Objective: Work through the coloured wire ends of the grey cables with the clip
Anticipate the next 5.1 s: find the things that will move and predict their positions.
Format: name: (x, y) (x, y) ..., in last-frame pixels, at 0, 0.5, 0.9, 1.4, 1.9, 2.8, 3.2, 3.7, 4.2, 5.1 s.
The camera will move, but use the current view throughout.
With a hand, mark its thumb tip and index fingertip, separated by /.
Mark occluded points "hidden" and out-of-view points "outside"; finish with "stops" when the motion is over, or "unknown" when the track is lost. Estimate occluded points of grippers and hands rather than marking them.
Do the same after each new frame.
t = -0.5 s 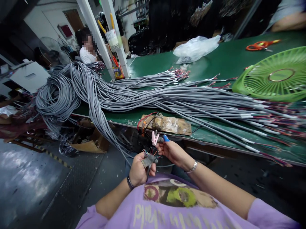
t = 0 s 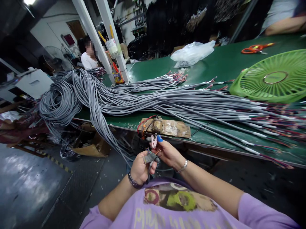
left hand: (155, 153)/(155, 158) (156, 157)/(155, 162) (154, 157)/(152, 162) (153, 152)/(153, 158) (154, 153)/(154, 157) (157, 159)/(155, 163) (155, 161)/(154, 165) (153, 155)/(154, 155) stops
right hand: (156, 136)/(151, 140) (159, 135)/(154, 143) (157, 138)/(153, 143) (158, 137)/(157, 143) (156, 136)/(152, 139) (154, 156)/(153, 155) (160, 142)/(158, 147) (157, 138)/(154, 144) (157, 135)/(152, 140) (158, 135)/(153, 140)

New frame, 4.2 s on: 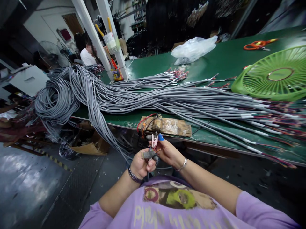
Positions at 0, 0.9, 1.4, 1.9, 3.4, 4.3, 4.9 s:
bunch of grey cables: (150, 155) (150, 156) (149, 161) (148, 157) (149, 157) (150, 163) (149, 164)
left hand: (153, 153)/(153, 155) (153, 153)/(153, 157) (153, 157)/(153, 161) (152, 152)/(153, 156) (153, 152)/(153, 156) (158, 162)/(155, 164) (155, 161)/(154, 165)
right hand: (158, 134)/(152, 139) (158, 134)/(153, 139) (162, 139)/(158, 147) (156, 135)/(154, 142) (156, 135)/(153, 139) (154, 154)/(155, 158) (151, 157)/(153, 160)

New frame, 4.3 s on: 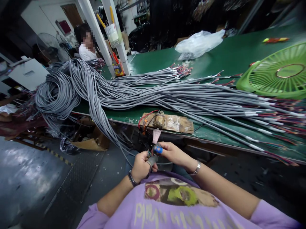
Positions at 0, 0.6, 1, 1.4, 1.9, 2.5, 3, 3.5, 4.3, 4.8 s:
bunch of grey cables: (151, 159) (150, 160) (148, 159) (148, 158) (149, 159) (150, 152) (151, 152) (150, 154) (146, 154) (150, 151)
left hand: (158, 158)/(156, 160) (156, 156)/(155, 160) (152, 153)/(152, 157) (155, 154)/(154, 157) (156, 155)/(155, 159) (154, 149)/(155, 152) (156, 148)/(156, 152) (153, 149)/(153, 152) (150, 150)/(150, 152) (153, 150)/(153, 149)
right hand: (155, 150)/(156, 154) (153, 153)/(154, 156) (153, 150)/(155, 153) (152, 151)/(155, 152) (151, 151)/(153, 153) (159, 132)/(156, 140) (160, 129)/(154, 135) (158, 131)/(153, 136) stops

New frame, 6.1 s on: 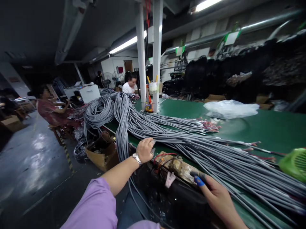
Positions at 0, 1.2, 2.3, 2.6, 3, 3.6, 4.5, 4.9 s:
bunch of grey cables: hidden (176, 145) (170, 218) outside outside (145, 215) (150, 209) (153, 204)
left hand: (153, 150)/(156, 142) (174, 149)/(175, 145) (143, 203)/(146, 202) outside/(150, 222) outside (155, 215)/outside (161, 208)/(163, 216) (164, 204)/(162, 213)
right hand: (196, 178)/(191, 173) (198, 180)/(192, 175) (225, 228)/outside outside outside outside (158, 202)/(163, 206) (165, 201)/(166, 206)

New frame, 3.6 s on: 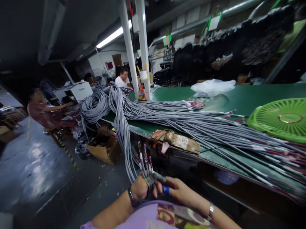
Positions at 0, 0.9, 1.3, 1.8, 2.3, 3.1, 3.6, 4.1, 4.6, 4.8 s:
bunch of grey cables: (148, 176) (152, 171) (154, 167) (150, 164) (153, 163) (152, 160) stops
left hand: (155, 172)/(163, 184) (160, 169)/(163, 176) (162, 165)/(161, 173) (158, 161)/(158, 169) (162, 162)/(160, 169) (159, 158)/(158, 167) (158, 160)/(158, 169) (161, 161)/(160, 171) (157, 159)/(158, 167) (157, 159)/(158, 166)
right hand: (162, 183)/(161, 186) (158, 164)/(162, 167) (162, 160)/(164, 166) (162, 161)/(163, 166) (161, 157)/(162, 161) (160, 156)/(160, 158) (160, 154)/(162, 157) (160, 154)/(162, 159) stops

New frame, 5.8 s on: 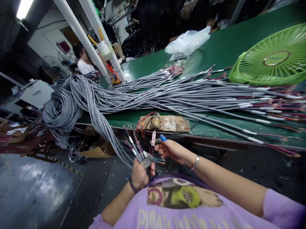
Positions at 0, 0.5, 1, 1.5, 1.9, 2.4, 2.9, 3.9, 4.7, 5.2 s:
left hand: (151, 155)/(150, 159) (151, 150)/(151, 154) (153, 151)/(152, 155) (153, 154)/(153, 159) (153, 151)/(153, 157) (152, 153)/(152, 159) (153, 150)/(153, 155) (151, 152)/(153, 157) (151, 153)/(153, 159) (158, 159)/(160, 167)
right hand: (158, 137)/(156, 147) (157, 135)/(156, 141) (154, 132)/(151, 137) (156, 135)/(153, 139) (155, 133)/(151, 137) (157, 133)/(152, 138) (157, 133)/(154, 141) (157, 134)/(153, 139) (159, 135)/(155, 143) (154, 156)/(156, 158)

